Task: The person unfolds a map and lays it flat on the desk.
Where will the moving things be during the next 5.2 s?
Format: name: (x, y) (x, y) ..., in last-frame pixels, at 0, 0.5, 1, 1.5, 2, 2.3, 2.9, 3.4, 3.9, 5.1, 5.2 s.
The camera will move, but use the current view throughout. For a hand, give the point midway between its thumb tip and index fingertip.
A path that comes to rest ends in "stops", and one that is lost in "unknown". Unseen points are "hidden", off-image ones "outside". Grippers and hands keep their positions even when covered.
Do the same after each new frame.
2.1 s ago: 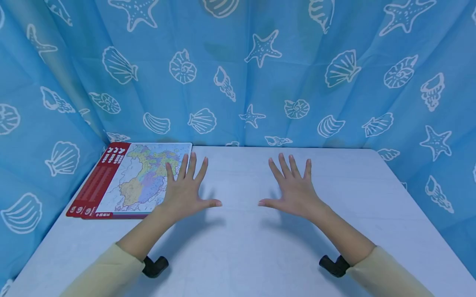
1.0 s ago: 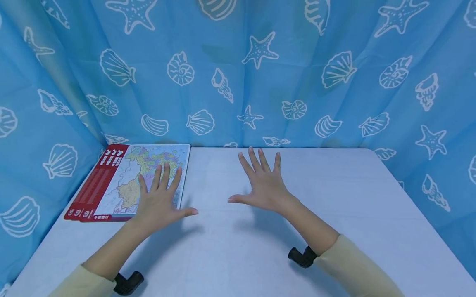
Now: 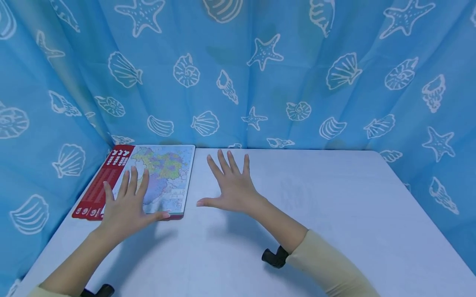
folded China map with red border: (141, 181) (141, 181) (141, 181) (141, 181) (141, 181) (141, 179) (142, 178) (141, 177) (143, 177) (156, 178) (157, 179)
left hand: (165, 191) (149, 194) (135, 194) (126, 201) (123, 205) (122, 205) (120, 204) (116, 201) (112, 193) (127, 189) (129, 189)

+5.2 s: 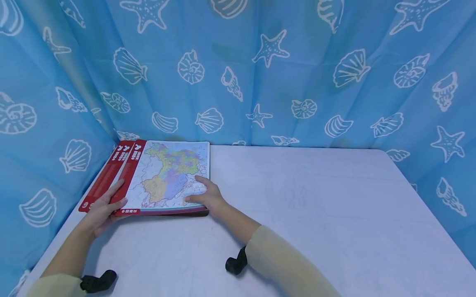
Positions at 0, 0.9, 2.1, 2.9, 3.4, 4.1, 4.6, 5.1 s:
folded China map with red border: (161, 176) (186, 177) (218, 177) (232, 177) (232, 177) (233, 177) (236, 175) (238, 173)
left hand: (134, 185) (156, 183) (187, 184) (200, 185) stops
right hand: (196, 185) (217, 188) (246, 188) (261, 188) (261, 188) (264, 188) (266, 185) (269, 182)

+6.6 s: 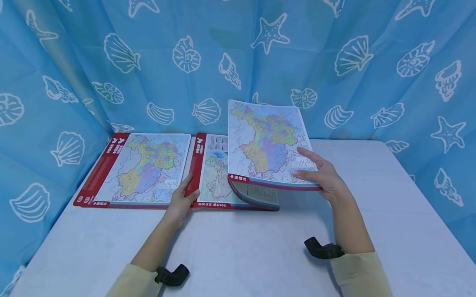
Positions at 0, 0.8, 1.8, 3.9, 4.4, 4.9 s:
folded China map with red border: (255, 158) (269, 156) (285, 152) (311, 161) (314, 164) (313, 168)
right hand: (296, 159) (318, 153) (356, 148) (423, 171) (426, 179) unknown

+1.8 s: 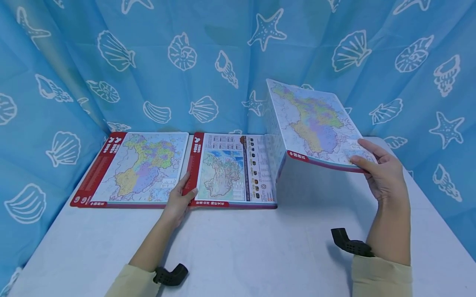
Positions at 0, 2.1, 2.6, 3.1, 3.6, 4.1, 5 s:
folded China map with red border: (283, 150) (310, 158) (312, 162) (311, 166) (309, 169) stops
left hand: (200, 177) (199, 177) (199, 177) (198, 177) (198, 178) (198, 178) (190, 175)
right hand: (354, 145) (422, 167) (424, 175) unknown

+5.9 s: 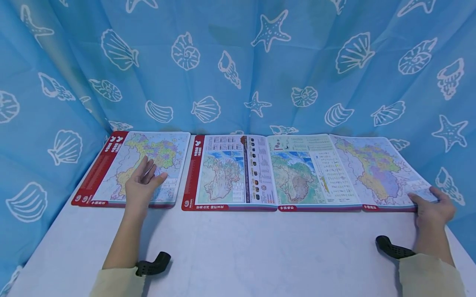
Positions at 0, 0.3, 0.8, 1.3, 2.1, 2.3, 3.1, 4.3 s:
left hand: (164, 163) (151, 161) (121, 164) (111, 174) (115, 187) (114, 189) (111, 189) (110, 189)
right hand: (418, 187) (419, 187) (418, 187) (417, 187) (419, 190) (420, 191) (395, 176) (320, 157)

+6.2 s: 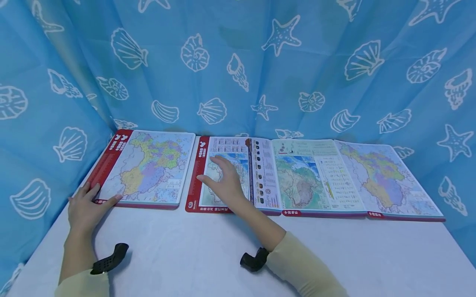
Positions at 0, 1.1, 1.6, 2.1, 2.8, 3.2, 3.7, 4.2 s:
right hand: (209, 166) (181, 184) (178, 187) (177, 185) (187, 176) stops

